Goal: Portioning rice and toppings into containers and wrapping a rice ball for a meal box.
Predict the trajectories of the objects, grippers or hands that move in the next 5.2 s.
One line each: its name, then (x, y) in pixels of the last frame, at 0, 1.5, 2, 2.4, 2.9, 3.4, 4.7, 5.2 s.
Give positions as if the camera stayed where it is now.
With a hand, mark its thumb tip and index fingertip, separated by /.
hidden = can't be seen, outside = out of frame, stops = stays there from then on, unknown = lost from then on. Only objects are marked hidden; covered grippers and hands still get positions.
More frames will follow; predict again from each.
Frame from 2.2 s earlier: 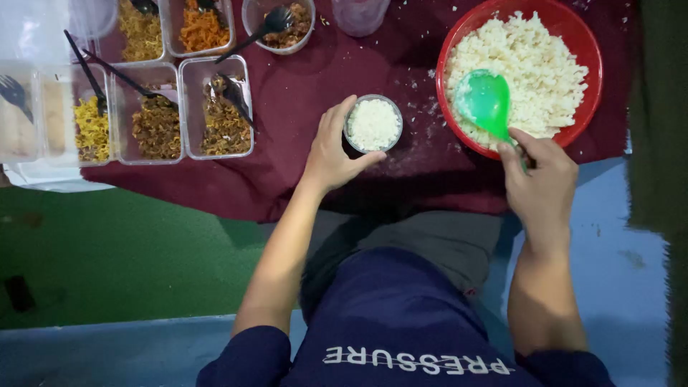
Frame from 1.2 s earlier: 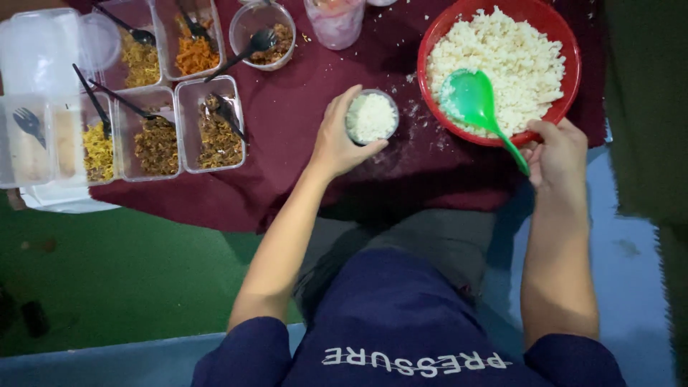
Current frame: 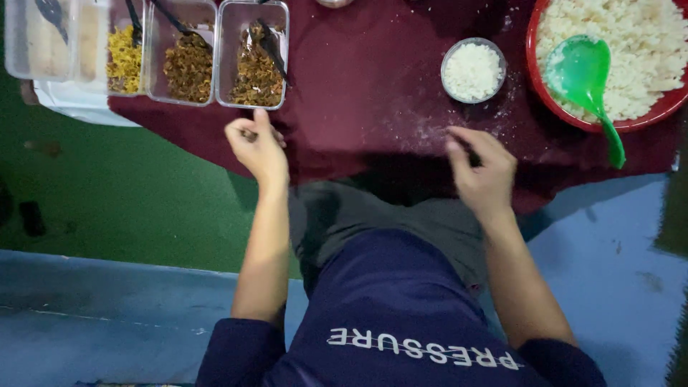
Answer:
clear rectangular tub of brown fried topping: (253, 55) (389, 105) stops
small clear zip bag: hidden hidden hidden hidden hidden outside (509, 112) (420, 187)
left hand: (259, 110)/(253, 125) (350, 82)/(332, 78) unknown
right hand: (450, 143)/(448, 131) (485, 106)/(497, 85) (481, 38)/(494, 4) (487, 19)/outside outside outside (524, 109)/(528, 109) (421, 181)/(419, 179)

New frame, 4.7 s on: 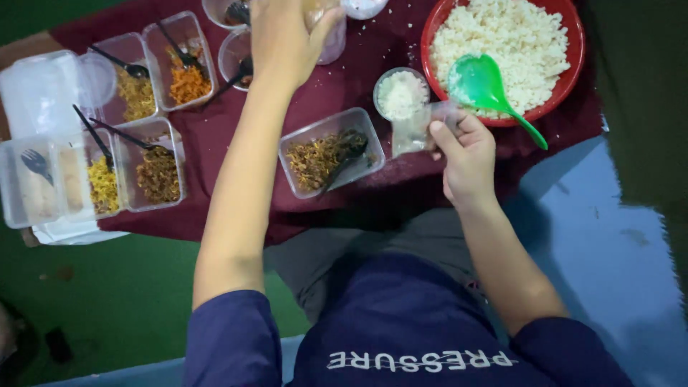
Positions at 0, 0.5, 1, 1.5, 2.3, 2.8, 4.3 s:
small clear zip bag: (423, 129) (370, 215) (361, 246) (377, 238) (368, 222) (343, 228) (358, 228)
right hand: (433, 123)/(437, 122) (371, 209)/(368, 209) (355, 243)/(354, 228) (384, 226)/(385, 219) (362, 236)/(366, 232) (353, 237)/(353, 237) (367, 229)/(364, 222)

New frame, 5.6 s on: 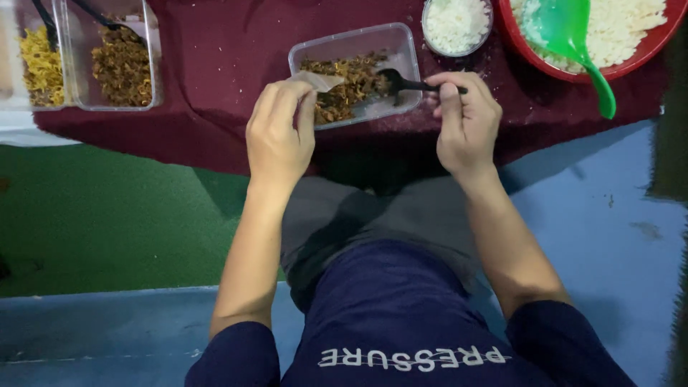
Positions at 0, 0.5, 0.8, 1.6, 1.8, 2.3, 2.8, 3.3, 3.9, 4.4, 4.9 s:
black plastic spork: (417, 85) (398, 94) (414, 88) (445, 53) (424, 65) (396, 67) (403, 68) (391, 68) (409, 85) (398, 91) (427, 69)
small clear zip bag: (318, 83) (321, 81) (318, 75) (372, 84) (375, 88) (380, 81) (373, 93) (322, 75) (311, 85) (312, 85) (339, 74)
left hand: (308, 94)/(310, 94) (316, 91)/(318, 92) (312, 81)/(319, 77) (363, 93)/(366, 89) (368, 100)/(375, 91) (373, 90)/(377, 82) (359, 93)/(360, 90) (318, 81)/(317, 78) (309, 89)/(310, 85) (312, 88)/(313, 84) (337, 79)/(337, 78)
right hand: (452, 83)/(432, 94) (432, 82)/(411, 85) (461, 74)/(440, 77) (500, 27)/(474, 38) (453, 46)/(436, 57) (400, 56)/(390, 60) (430, 59)/(416, 59) (416, 78)/(403, 69) (444, 71)/(423, 78) (435, 76)/(413, 77) (476, 58)/(456, 60)

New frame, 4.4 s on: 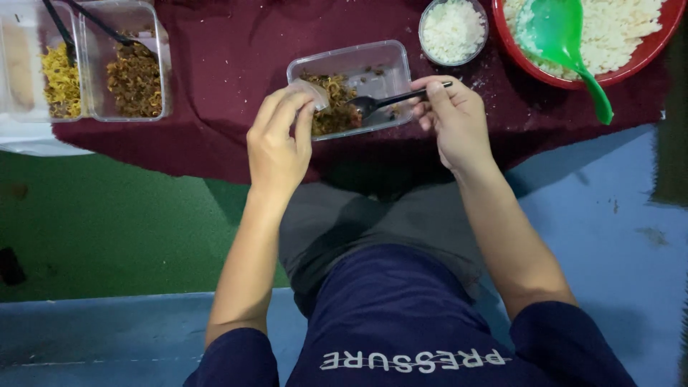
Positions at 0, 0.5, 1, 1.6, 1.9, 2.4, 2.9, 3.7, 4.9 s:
black plastic spork: (398, 99) (426, 78) (437, 73) (415, 68) (380, 78) (425, 57) (420, 83) (391, 101) (400, 82)
small clear zip bag: (312, 95) (337, 84) (344, 83) (365, 105) (370, 101) (359, 102) (319, 91) (320, 95) (366, 104)
left hand: (311, 98)/(312, 94) (335, 89)/(334, 88) (346, 90)/(342, 90) (357, 100)/(362, 92) (369, 100)/(365, 96) (358, 102)/(352, 99) (312, 95)/(314, 97) (321, 95)/(323, 96) (361, 104)/(361, 105)
right hand: (432, 84)/(411, 85) (472, 67)/(453, 69) (489, 64)/(467, 65) (444, 45)/(426, 55) (385, 68)/(376, 69) (444, 43)/(431, 50) (448, 72)/(429, 79) (429, 83)/(410, 86) (412, 84)/(404, 81)

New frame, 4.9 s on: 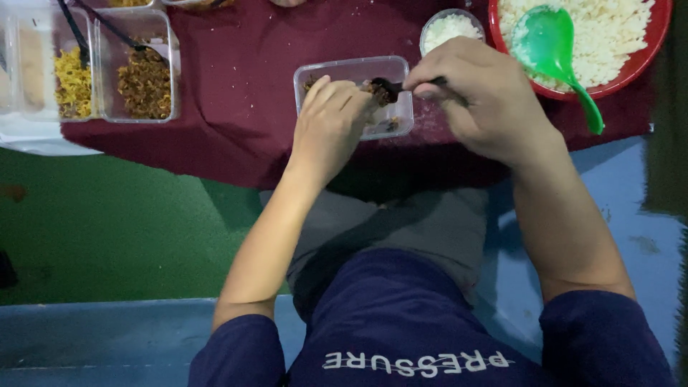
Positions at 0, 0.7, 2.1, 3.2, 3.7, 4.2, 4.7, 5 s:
clear rectangular tub of brown fried topping: (354, 99) (354, 99) (354, 99) (354, 99) (356, 97) (304, 66) (310, 66) (310, 66)
black plastic spork: (402, 87) (444, 57) (340, 30) stops
small clear zip bag: (369, 110) (361, 107) (394, 189) (394, 195) (470, 154) (423, 123) (398, 88) (400, 80)
left hand: (363, 110)/(363, 110) (356, 97)/(350, 96) (391, 184)/(393, 182) (385, 183)/(383, 183) (308, 93)/(298, 96) (279, 107)/(273, 117) (376, 150)/(370, 150) (414, 114)/(404, 99)
right hand: (414, 88)/(406, 86) (475, 53)/(455, 58) (399, 186)/(397, 183) (403, 185)/(405, 187) (494, 149)/(491, 147) (444, 103)/(438, 105) (423, 96)/(426, 86) (436, 92)/(438, 89)

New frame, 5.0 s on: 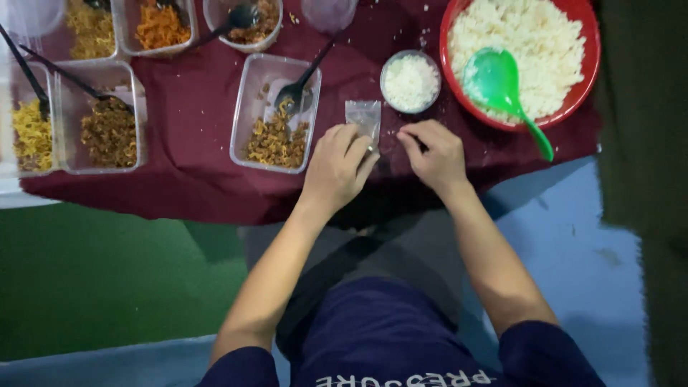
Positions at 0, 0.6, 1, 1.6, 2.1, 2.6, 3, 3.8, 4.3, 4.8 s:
clear rectangular tub of brown fried topping: (276, 113) (276, 113) (276, 113) (276, 113) (276, 113) (276, 113) (276, 113) (276, 113) (276, 113) (290, 118)
left hand: (379, 156)/(369, 142) (388, 149)/(363, 118) (388, 149)/(364, 121) (384, 152)/(365, 120) (388, 146)/(369, 111) (388, 155)/(369, 117) (381, 152)/(368, 123) (378, 152)/(369, 126) (340, 167)/(334, 150) (246, 139)/(245, 125)
right hand: (399, 133)/(401, 130) (393, 134)/(398, 128) (394, 132)/(398, 128) (394, 133)/(394, 132) (398, 118)/(399, 116) (397, 130)/(401, 126) (398, 131)/(401, 110) (390, 123)/(390, 108) (383, 137)/(385, 123) (368, 145)/(378, 115)

